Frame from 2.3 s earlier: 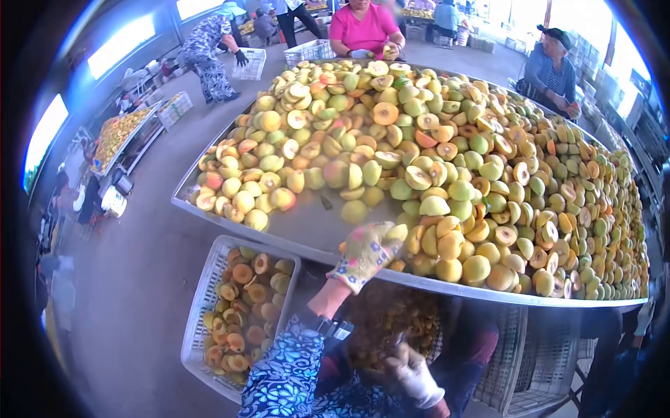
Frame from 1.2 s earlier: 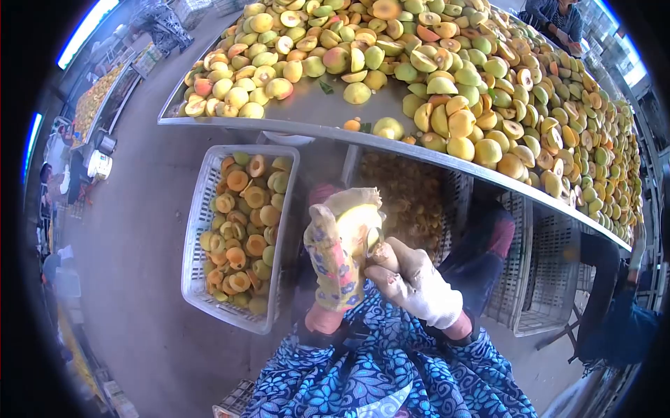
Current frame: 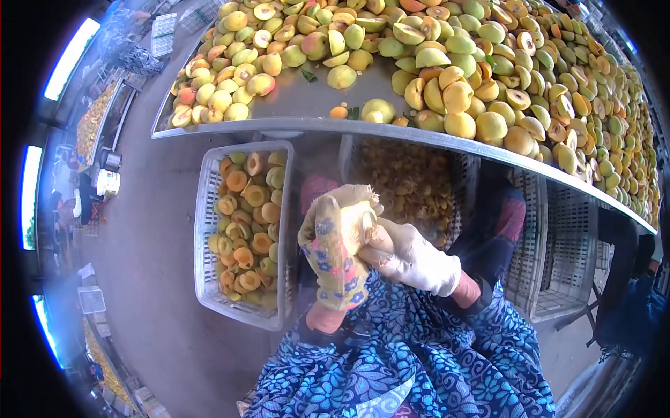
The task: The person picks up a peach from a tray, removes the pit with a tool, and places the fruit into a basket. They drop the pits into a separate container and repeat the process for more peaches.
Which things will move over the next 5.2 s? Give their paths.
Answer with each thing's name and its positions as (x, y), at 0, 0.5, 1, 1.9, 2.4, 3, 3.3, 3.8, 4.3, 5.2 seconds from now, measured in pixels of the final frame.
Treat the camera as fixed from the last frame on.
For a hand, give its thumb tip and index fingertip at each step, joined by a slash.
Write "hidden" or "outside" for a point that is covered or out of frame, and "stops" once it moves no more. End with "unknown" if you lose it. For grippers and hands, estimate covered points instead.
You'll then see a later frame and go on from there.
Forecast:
metal pitting tool: (367, 227) (373, 237) (369, 229) (361, 247) (345, 233) (398, 204) (418, 213) (426, 218) (435, 210) (368, 189)
yellow peach half: (357, 219) (373, 224) (373, 214) (364, 235) (337, 213) (224, 222) hidden hidden hidden hidden
yellow peach half with red blush: (261, 85) (261, 85) (261, 85) (261, 85) (261, 85) (261, 85) (261, 85) (261, 85) (270, 83) (350, 175)
left hand: (331, 203)/(359, 197) (352, 210)/(370, 199) (373, 197)/(377, 193) (363, 222)/(379, 231) (326, 189)/(349, 200) (202, 204)/(224, 201) (215, 186)/(212, 179) (147, 178)/(145, 168) (271, 89)/(261, 68) (301, 163)/(347, 140)
right hand: (364, 256)/(363, 241) (376, 270)/(369, 257) (366, 255)/(362, 259) (367, 272)/(379, 289) (352, 241)/(361, 267) (400, 211)/(396, 228) (415, 216)/(413, 234) (426, 221)/(422, 237) (430, 220)/(427, 238) (357, 220)/(365, 209)

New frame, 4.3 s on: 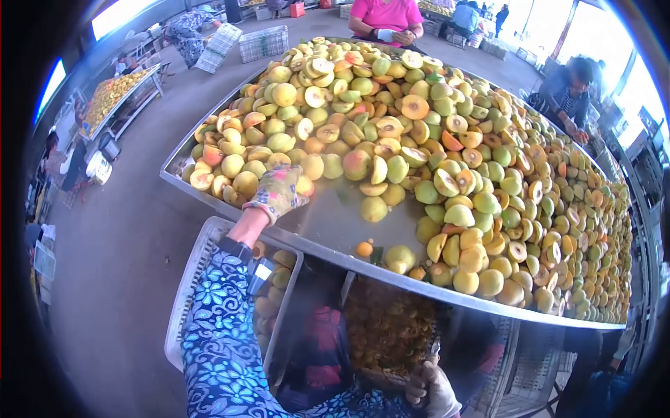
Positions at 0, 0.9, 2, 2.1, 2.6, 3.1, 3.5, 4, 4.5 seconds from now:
metal pitting tool: (433, 352) (399, 350) (398, 354) (398, 352) (409, 359) (403, 349) (382, 346) (381, 350) (409, 339)
yellow peach half with red blush: (303, 187) (390, 341) (404, 338) (403, 334) (417, 350) (335, 324) hidden hidden hidden
left hand: (306, 199)/(300, 170) (367, 342)/(397, 316) (413, 335)/(414, 330) (415, 331)/(414, 329) (435, 345)/(430, 349) (326, 303)/(346, 307) (221, 282)/(208, 274) (198, 165)/(189, 156) (305, 156)/(297, 147)
right hand: (428, 360)/(423, 373) (388, 373)/(391, 362) (392, 372)/(384, 374) (393, 370)/(389, 376) (419, 373)/(414, 385) (400, 366)/(398, 359) (374, 356)/(377, 355) (374, 354)/(371, 355) (402, 342)/(395, 346)

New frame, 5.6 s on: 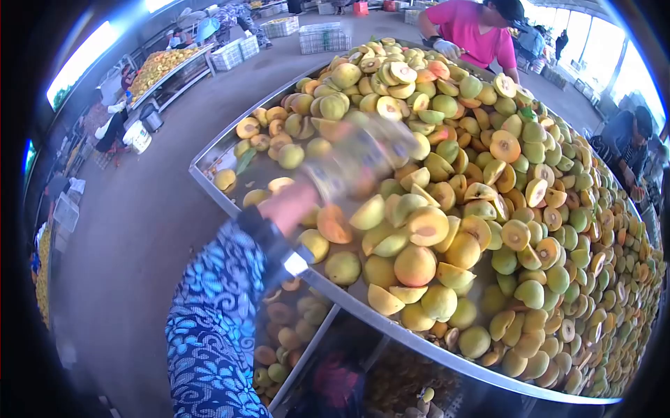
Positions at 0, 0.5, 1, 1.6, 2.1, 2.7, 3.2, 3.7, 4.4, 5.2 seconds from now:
metal pitting tool: (424, 401) (431, 397) outside outside outside outside outside outside outside outside
yellow peach half with pink center: hidden hidden hidden (357, 417) outside outside outside outside outside outside
red and green peach: (415, 265) (398, 265) (407, 371) hidden hidden hidden hidden hidden hidden hidden
left hand: (391, 173)/(396, 145) (388, 180)/(388, 175) (472, 247)/(477, 229) (333, 399)/(368, 389) outside outside outside outside outside outside
right hand: (417, 405)/(411, 399) (423, 405)/(416, 399) outside/(424, 417) outside outside outside outside outside outside outside

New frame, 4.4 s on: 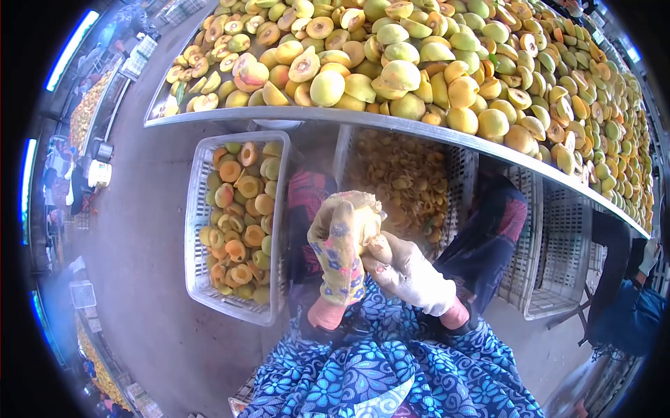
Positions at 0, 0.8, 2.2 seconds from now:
metal pitting tool: (375, 241) (375, 224) (373, 222)
yellow peach half with pink center: (366, 224) (376, 204) (378, 208)
left hand: (346, 208)/(360, 200) (374, 185)/(378, 190) (385, 188)/(387, 200)
right hand: (364, 265)/(366, 254) (372, 242)/(370, 243) (378, 244)/(387, 265)

